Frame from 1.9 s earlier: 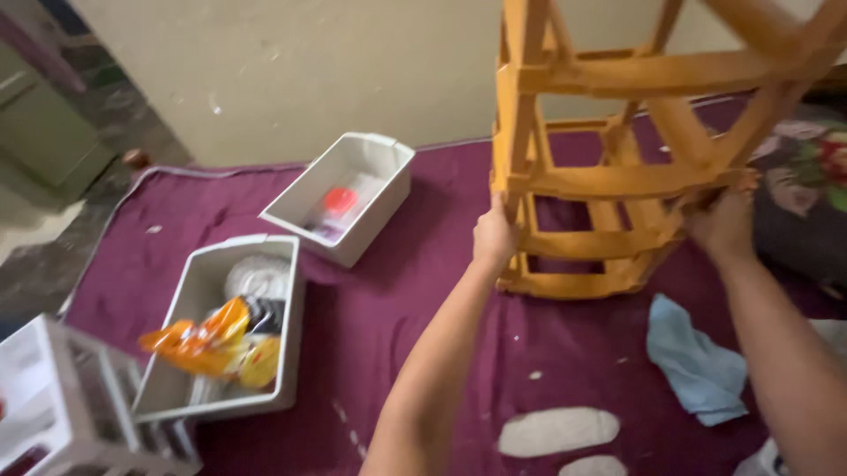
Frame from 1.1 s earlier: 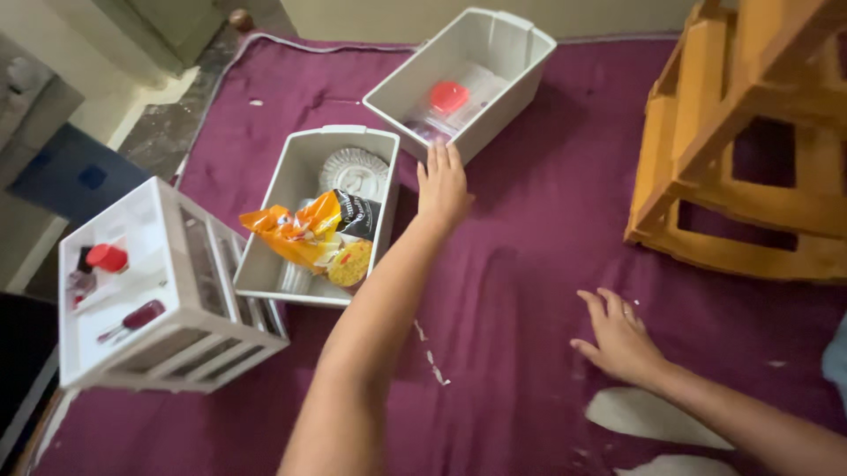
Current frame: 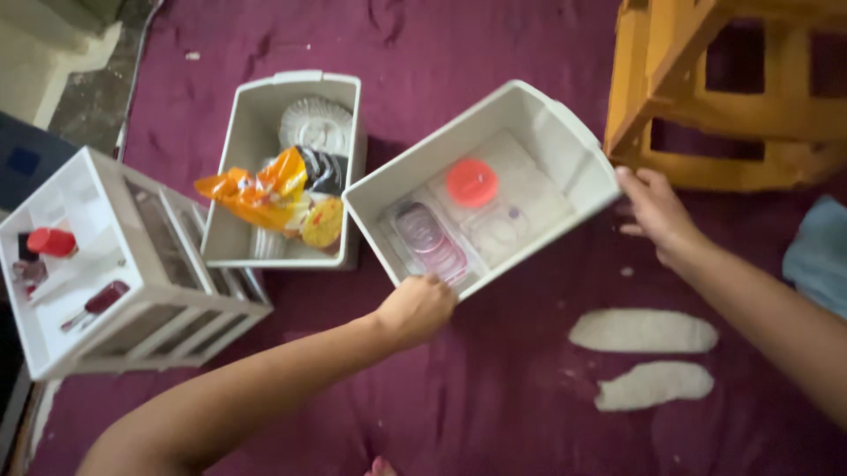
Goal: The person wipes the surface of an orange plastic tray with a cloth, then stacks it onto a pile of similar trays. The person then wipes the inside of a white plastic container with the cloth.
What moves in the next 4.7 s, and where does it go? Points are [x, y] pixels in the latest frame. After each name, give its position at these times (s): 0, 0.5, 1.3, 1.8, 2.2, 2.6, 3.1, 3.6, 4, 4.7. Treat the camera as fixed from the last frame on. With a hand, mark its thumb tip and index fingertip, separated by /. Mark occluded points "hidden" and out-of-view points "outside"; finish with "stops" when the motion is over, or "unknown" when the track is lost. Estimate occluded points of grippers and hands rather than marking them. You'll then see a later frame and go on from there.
white plastic drawer bin: [479, 192] [560, 257] [560, 257] [560, 257] [560, 257] [560, 257] [554, 251] [553, 261] [557, 204] [556, 200]
clear box with red disc: [483, 177] [483, 177] [594, 222] [740, 175] [783, 244] [710, 276] stops
clear case with purple contents: [427, 243] [467, 259] [493, 263] [629, 123] [696, 203] [756, 274] stops
clear rectangular plastic box: [513, 225] [513, 225] [513, 225] [513, 225] [583, 286] [671, 200] [841, 183] [762, 215] stops
light blue cloth: [819, 254] [819, 254] [819, 254] [819, 254] [819, 254] [819, 254] [819, 254] outside outside [583, 224]
left hand: [441, 308]/[439, 306] [508, 277]/[446, 226] [503, 241]/[472, 225] [583, 209]/[580, 194] [565, 296]/[546, 255] [655, 214]/[611, 189] [562, 213]/[558, 167] [484, 187]/[475, 178] [466, 171]/[472, 155] [510, 188]/[555, 146]
right hand: [623, 177]/[636, 175] [622, 251]/[627, 199] [582, 236]/[591, 204] [692, 404]/[712, 389] outside [675, 466]/[692, 472] [664, 474]/outside [681, 472]/outside [696, 466]/outside [571, 231]/[583, 204]

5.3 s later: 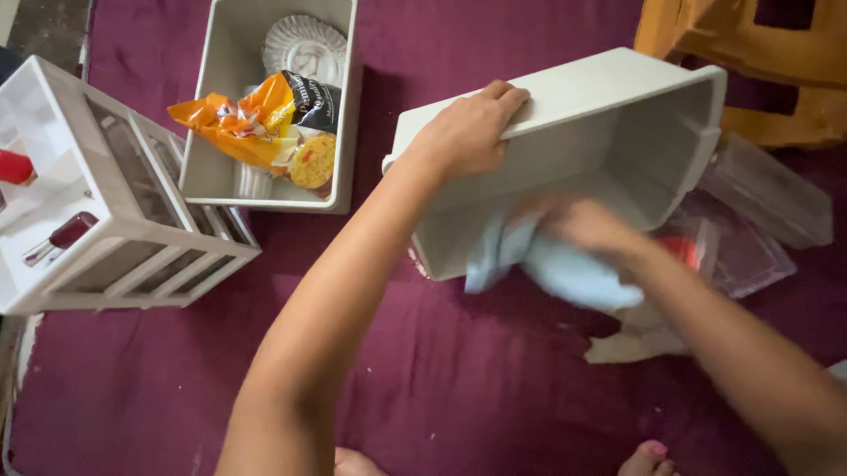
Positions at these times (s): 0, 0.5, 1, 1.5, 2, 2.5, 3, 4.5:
light blue cloth: [553, 262] [462, 217] [580, 188] [468, 226] [583, 187] [445, 310] [485, 224] hidden
left hand: [498, 139]/[529, 96] [496, 139]/[515, 116] [491, 141]/[519, 113] [491, 141]/[516, 118] [493, 147]/[520, 117] [493, 139]/[516, 116] [493, 147]/[514, 119] [498, 147]/[521, 116]
right hand: [537, 242]/[523, 230] [452, 229]/[454, 215] [563, 205]/[561, 179] [434, 243]/[433, 226] [555, 204]/[566, 178] [493, 302]/[464, 290] [458, 228]/[463, 218] [433, 227]/[434, 203]

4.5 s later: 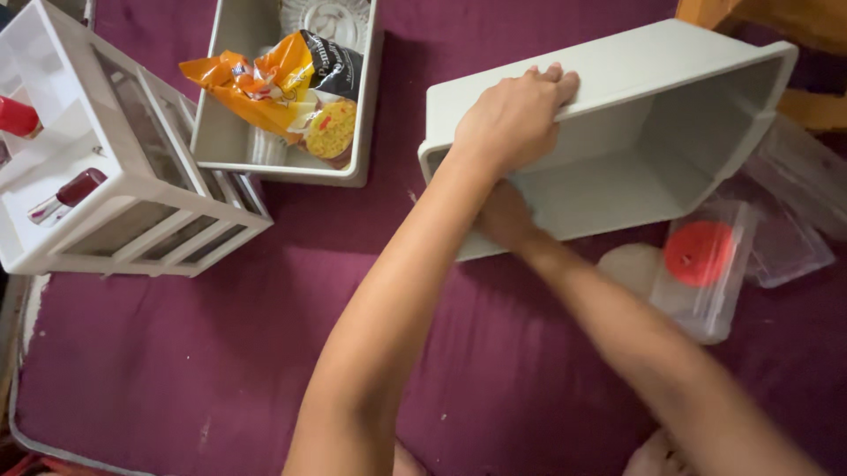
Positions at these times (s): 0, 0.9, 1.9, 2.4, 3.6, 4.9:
light blue cloth: hidden [503, 281] [585, 197] [620, 161] [574, 207] hidden
right hand: [459, 204]/[460, 178] [483, 259]/[471, 236] [471, 211]/[465, 197] [624, 180]/[630, 181] [590, 214]/[585, 202] [492, 207]/[485, 195]

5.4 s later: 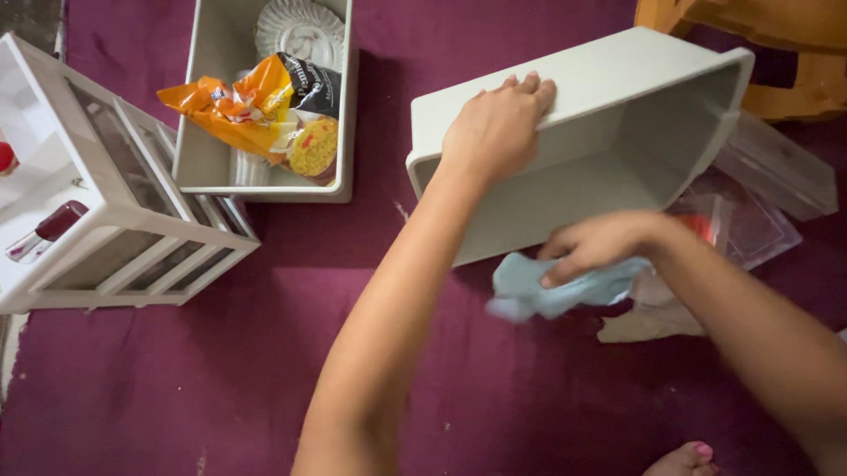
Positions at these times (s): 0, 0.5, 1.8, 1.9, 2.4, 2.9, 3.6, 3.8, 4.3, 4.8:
light blue cloth: [559, 286] hidden hidden [464, 264] [534, 207] [597, 156] [567, 153] [553, 174] [518, 229] [520, 225]
right hand: [567, 252]/[564, 247] [494, 192]/[496, 177] [447, 240]/[439, 207] [470, 277]/[451, 249] [431, 221]/[435, 205] [602, 173]/[613, 161] [555, 177]/[584, 150] [489, 196]/[494, 178] [513, 224]/[513, 193] [484, 201]/[492, 180]

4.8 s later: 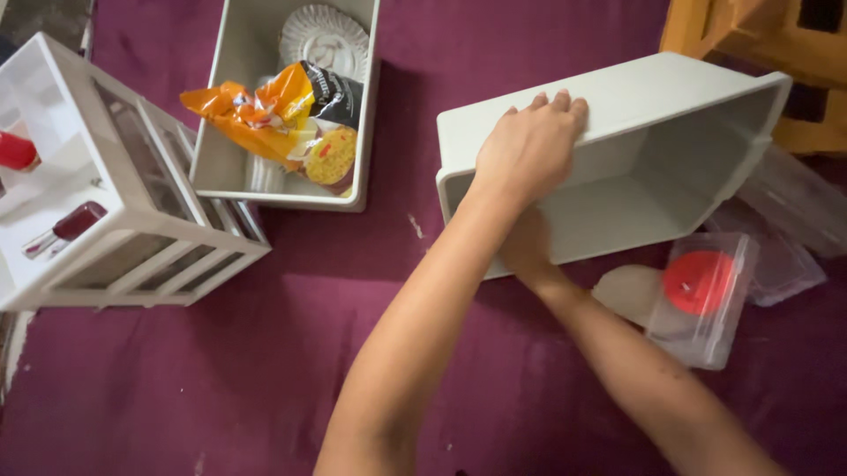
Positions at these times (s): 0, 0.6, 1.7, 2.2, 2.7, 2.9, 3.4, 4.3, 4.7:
light blue cloth: [539, 242] [542, 236] [508, 251] [592, 169] [558, 276] [543, 323] hidden hidden [476, 279]
right hand: [501, 216]/[510, 195] [518, 235]/[509, 203] [536, 262]/[529, 229] [586, 189]/[606, 170] [470, 261]/[457, 225] [532, 305]/[511, 276] [455, 222]/[455, 201] [464, 251]/[467, 233] [481, 273]/[470, 254]

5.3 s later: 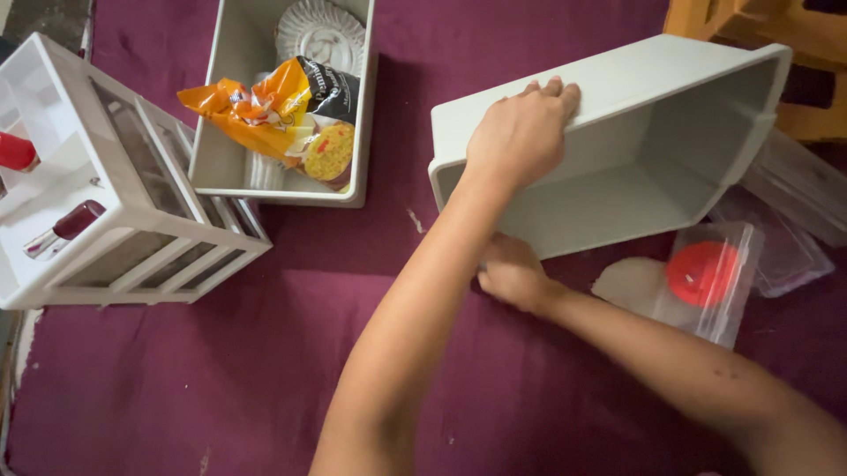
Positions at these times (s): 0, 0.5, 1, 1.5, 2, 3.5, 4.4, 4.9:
light blue cloth: [472, 276] [472, 277] [479, 272] hidden hidden hidden [518, 204] [536, 187]
right hand: [472, 263]/[470, 246] [472, 260]/[467, 249] [474, 263]/[467, 245] [473, 257]/[467, 250] [460, 247]/[465, 232] [483, 218]/[487, 207] [520, 208]/[526, 180] [538, 204]/[540, 161]

